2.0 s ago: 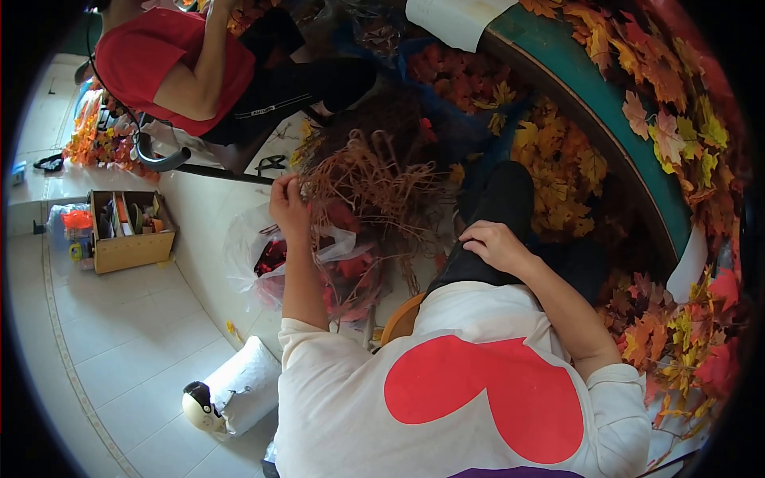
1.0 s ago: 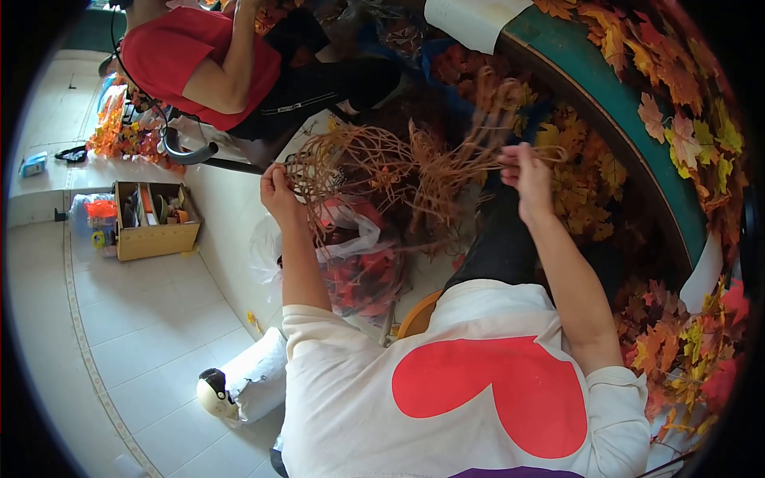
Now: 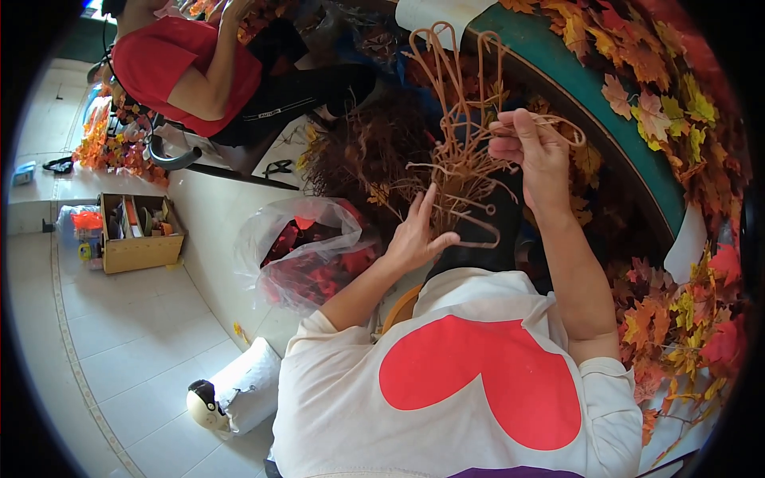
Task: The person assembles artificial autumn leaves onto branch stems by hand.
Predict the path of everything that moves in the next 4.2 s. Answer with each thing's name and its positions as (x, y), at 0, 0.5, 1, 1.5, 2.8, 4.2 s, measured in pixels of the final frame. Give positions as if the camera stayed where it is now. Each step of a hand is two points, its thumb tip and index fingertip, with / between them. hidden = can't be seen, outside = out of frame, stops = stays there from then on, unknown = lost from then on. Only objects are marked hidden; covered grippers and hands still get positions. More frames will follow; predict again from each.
tangled bundle of brown stems: (460, 161) (431, 195) (374, 210) (374, 210) hidden hidden
long brown branch stem with loop: hidden hidden (323, 158) (485, 84) (582, 165) (313, 178)
left hand: (457, 236)/(435, 188) (380, 259)/(376, 229) (236, 128)/(285, 122) outside (442, 152)/(456, 164) (128, 207)/(141, 197)
right hand: (522, 113)/(504, 118) (473, 136)/(466, 139) (413, 215)/(404, 162) outside/(478, 27) (637, 47)/(591, 44) (468, 199)/(462, 172)

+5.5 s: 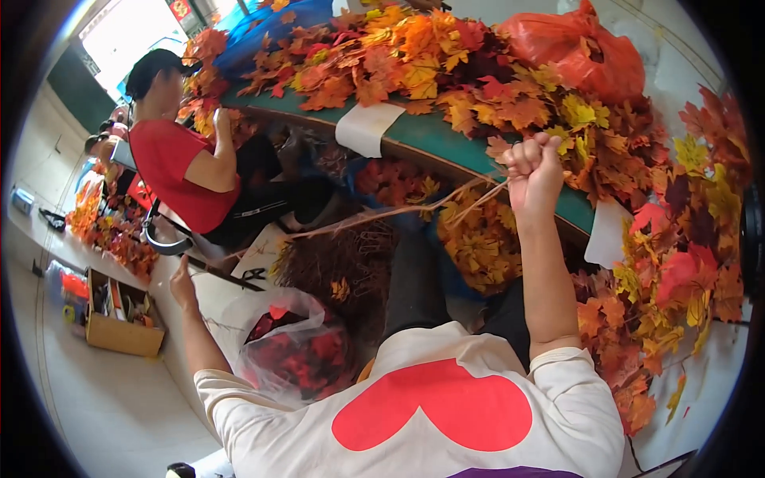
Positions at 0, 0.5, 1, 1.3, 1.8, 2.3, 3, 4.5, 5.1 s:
long brown branch stem with loop: (365, 217) (389, 183) (483, 254) (513, 269) (440, 229) (570, 276) (490, 277) (532, 228) (558, 143)
left hand: (182, 261)/(181, 265) (154, 320)/(161, 333) (173, 220)/(176, 244) (145, 286)/(150, 302) (145, 260)/(145, 259) (451, 268)/(446, 264) (514, 231)/(519, 224) (541, 204)/(547, 210) (568, 132)/(564, 135)
right hand: (564, 136)/(547, 140) (640, 93)/(625, 91) (662, 87)/(664, 89) (653, 90)/(657, 90) (651, 35)/(654, 38) (682, 50)/(663, 53) (482, 228)/(475, 217) (546, 219)/(530, 227) (546, 188)/(553, 162)

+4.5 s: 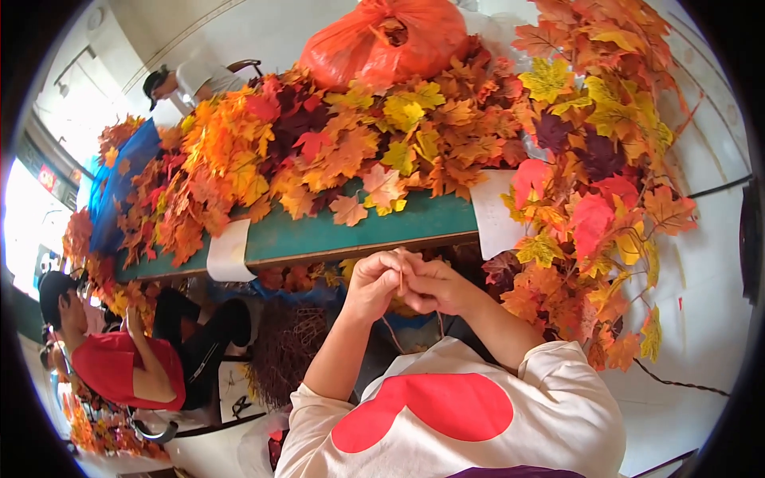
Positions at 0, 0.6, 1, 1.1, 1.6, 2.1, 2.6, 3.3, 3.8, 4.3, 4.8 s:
long brown branch stem with loop: (402, 293) (371, 212) (376, 251) (380, 250) stops
left hand: (395, 270)/(407, 268) (376, 191)/(374, 195) (355, 172)/(361, 165) (361, 174)/(368, 164) (383, 233)/(384, 235) (383, 249)/(387, 249) stops
right hand: (412, 273)/(402, 289) (389, 256)/(384, 220) (366, 312)/(362, 310) (372, 298)/(369, 301) (528, 178)/(529, 164) (519, 163)/(522, 157) (487, 162)/(475, 141) (463, 161)/(450, 146) (430, 142)/(442, 114) (425, 145)/(434, 116) (489, 118)/(493, 103)

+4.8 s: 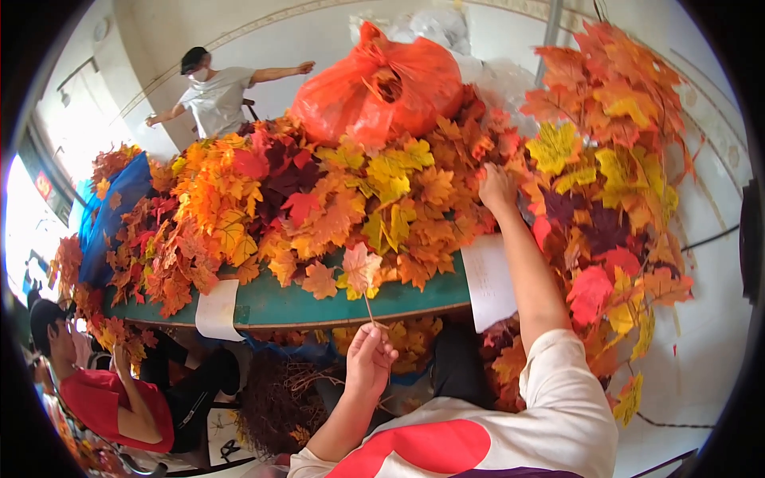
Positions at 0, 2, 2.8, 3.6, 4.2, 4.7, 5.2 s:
long brown branch stem with loop: (377, 329) (321, 391) (331, 413) stops
bunch of yellow maple leaves: hidden hidden (329, 317) (348, 328) (386, 348) (384, 339) (388, 349)
left hand: (375, 328)/(377, 329) (330, 388)/(328, 389) (336, 409)/(332, 409) stops
right hand: (484, 179)/(488, 163) (339, 322)/(339, 313) (336, 309)/(339, 310) (342, 319)/(344, 308) (386, 325)/(383, 322) (354, 297)/(354, 292) (333, 287)/(334, 283)

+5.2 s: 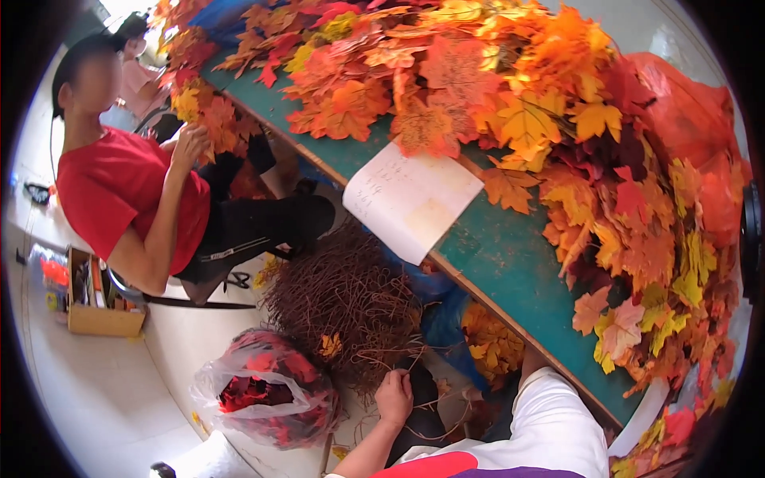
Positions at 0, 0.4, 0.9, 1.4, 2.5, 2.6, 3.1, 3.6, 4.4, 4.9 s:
bunch of yellow maple leaves: (493, 344) (492, 344) (496, 336) (504, 340) (666, 102) (653, 108) (587, 122) (622, 133) (606, 134) (629, 175)
right hand: (501, 239)/(504, 235) (531, 259)/(535, 256) (540, 282)/(545, 279) (531, 331)/(537, 327) (694, 116)/(693, 108) (676, 113)/(676, 109) (602, 133)/(635, 123) (649, 126)/(654, 124) (609, 144)/(629, 106) (584, 229)/(601, 155)

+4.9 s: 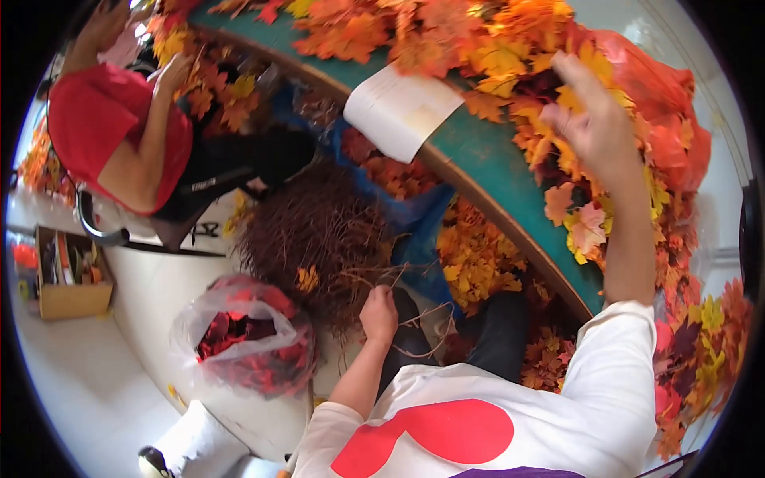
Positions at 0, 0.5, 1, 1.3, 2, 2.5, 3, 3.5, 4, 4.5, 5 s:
bunch of red-orange maple leaves: (400, 177) (400, 177) (400, 177) (400, 177) (400, 177) (400, 177) (394, 158) (394, 160) (424, 159) stops
right hand: (546, 119)/(555, 70) (411, 195)/(414, 183) (394, 201)/(405, 169) (397, 200)/(406, 176) (405, 201)/(400, 183) (393, 156)/(375, 137) (395, 175)/(378, 151) (394, 174)/(389, 161) (425, 161)/(435, 150) (429, 174)/(442, 151) (425, 169)/(453, 147)

